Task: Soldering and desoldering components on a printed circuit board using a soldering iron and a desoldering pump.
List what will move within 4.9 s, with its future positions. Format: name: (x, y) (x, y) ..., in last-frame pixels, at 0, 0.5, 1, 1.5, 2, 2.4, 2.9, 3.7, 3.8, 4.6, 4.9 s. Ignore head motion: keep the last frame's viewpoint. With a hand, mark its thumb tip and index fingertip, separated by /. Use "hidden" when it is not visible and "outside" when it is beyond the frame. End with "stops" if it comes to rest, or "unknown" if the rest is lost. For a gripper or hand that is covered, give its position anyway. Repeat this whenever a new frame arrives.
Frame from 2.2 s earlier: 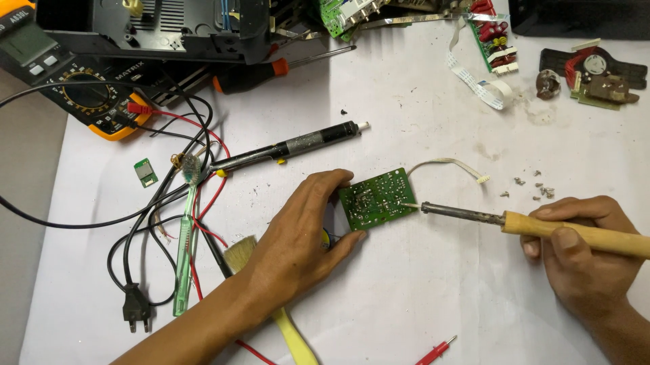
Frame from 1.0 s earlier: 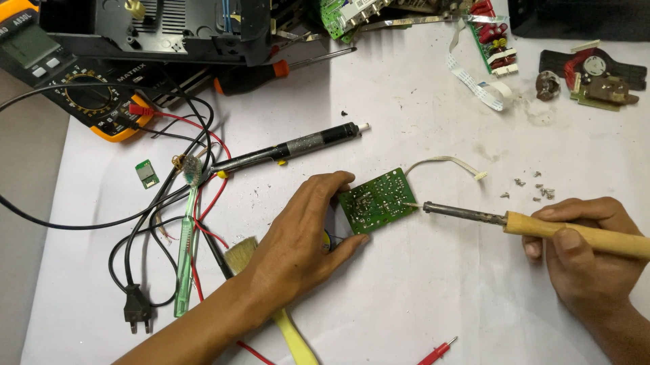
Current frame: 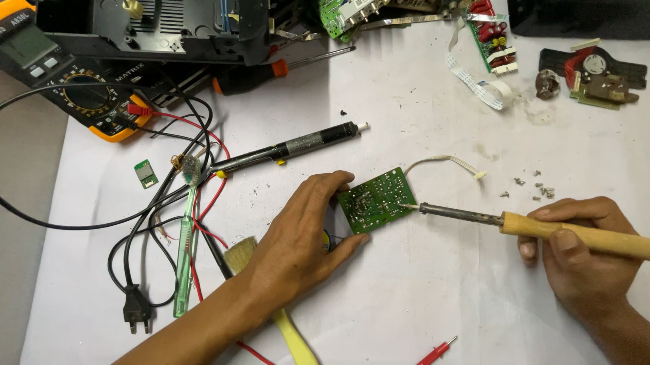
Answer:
wooden-handled soldering iron: (521, 225) (524, 225) (531, 227) (538, 228) (538, 219) (523, 225) (531, 227) (521, 231) stops
left hand: (366, 237)/(350, 179) (365, 236)/(350, 179) (364, 238)/(349, 179) (363, 236)/(348, 178) (352, 227)/(352, 175) stops
right hand: (558, 230)/(549, 220) (564, 230)/(553, 220) (632, 229)/(607, 210) (583, 234)/(572, 222) (590, 232)/(565, 215) (569, 235)/(550, 218) (585, 245)/(559, 221) (568, 249)/(548, 226) (569, 249)/(548, 227) (574, 258)/(543, 234) (570, 257)/(544, 232)

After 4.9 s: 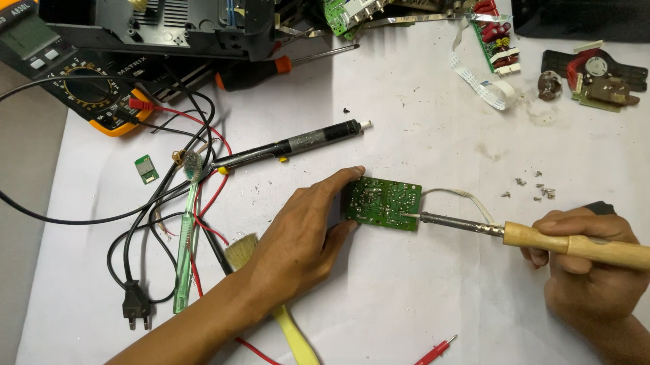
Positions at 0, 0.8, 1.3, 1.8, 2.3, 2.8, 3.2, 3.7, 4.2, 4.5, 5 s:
wooden-handled soldering iron: (522, 235) (525, 234) (522, 234) (523, 235) (523, 235) (537, 231) (543, 220) (529, 223) (539, 208) (550, 207) (539, 202)
right hand: (571, 257)/(545, 232) (576, 255)/(544, 230) (570, 254)/(545, 231) (571, 257)/(542, 233) (570, 259)/(542, 232) (586, 253)/(567, 228) (600, 223)/(573, 215) (565, 215)/(557, 222) (569, 220)/(566, 209) (582, 200)/(583, 205) (587, 198)/(575, 202)

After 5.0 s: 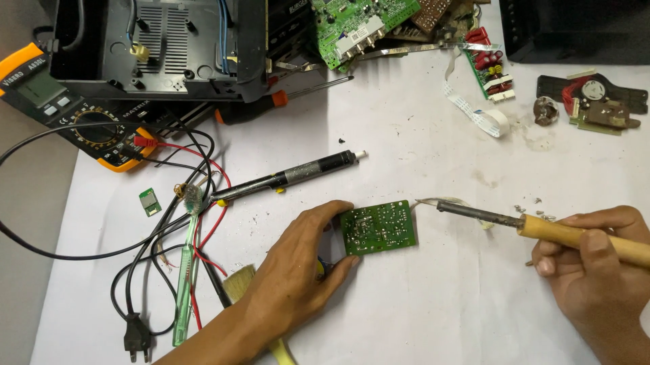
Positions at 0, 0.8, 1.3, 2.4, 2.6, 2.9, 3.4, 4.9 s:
wooden-handled soldering iron: (539, 229) (534, 233) (531, 242) (527, 239) stops
right hand: (588, 227)/(576, 229) (572, 233)/(572, 234) (573, 238)/(567, 240) (567, 235)/(563, 239) (566, 236)/(564, 239) stops

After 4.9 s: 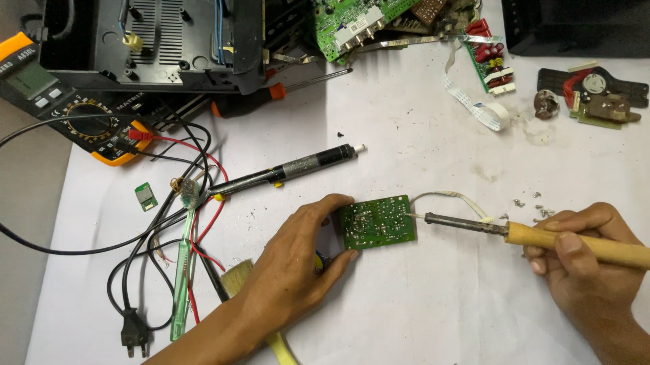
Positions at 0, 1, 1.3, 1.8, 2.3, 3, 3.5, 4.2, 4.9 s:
right hand: (562, 234)/(562, 236) (563, 238)/(566, 239) (563, 244)/(565, 242) (563, 244)/(566, 242) (563, 243)/(565, 241) (574, 240)/(572, 240) (566, 240)/(566, 240) stops

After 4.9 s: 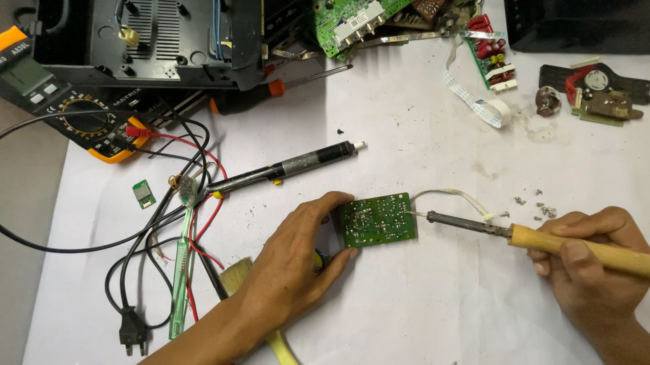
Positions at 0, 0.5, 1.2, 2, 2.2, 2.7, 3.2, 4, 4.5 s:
wooden-handled soldering iron: (529, 238) (542, 234) (527, 241) (536, 242) (536, 242) (536, 240) (503, 263) (488, 276) (488, 278)
right hand: (568, 238)/(569, 237) (583, 237)/(585, 235) (570, 246)/(569, 241) (581, 240)/(572, 241) (582, 240)/(576, 241) (583, 238)/(568, 237) (537, 274)/(533, 254) (510, 289)/(517, 268) (509, 291)/(513, 270)

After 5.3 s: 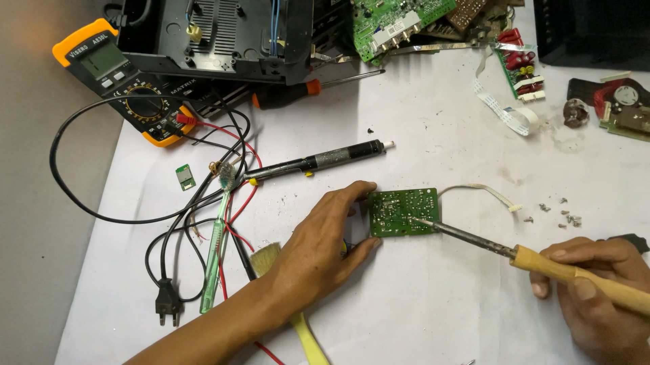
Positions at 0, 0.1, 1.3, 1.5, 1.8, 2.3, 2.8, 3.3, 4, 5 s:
wooden-handled soldering iron: (531, 262) (529, 261) (509, 274) (508, 274) (509, 274) (512, 271) (511, 267) (513, 260) (524, 257) (527, 258)
left hand: (377, 241)/(370, 186) (376, 241)/(370, 188) (375, 239)/(370, 188) (375, 239)/(370, 188) (376, 239)/(371, 188) (375, 240)/(371, 189) (375, 240)/(370, 189) (375, 240)/(370, 189) (274, 199)/(321, 131) (318, 206)/(384, 188)
right hand: (580, 277)/(564, 261) (572, 275)/(563, 260) (543, 288)/(537, 268) (544, 286)/(539, 269) (544, 286)/(539, 268) (550, 278)/(544, 266) (547, 275)/(541, 262) (551, 258)/(537, 255) (569, 262)/(554, 255) (567, 255)/(556, 252)

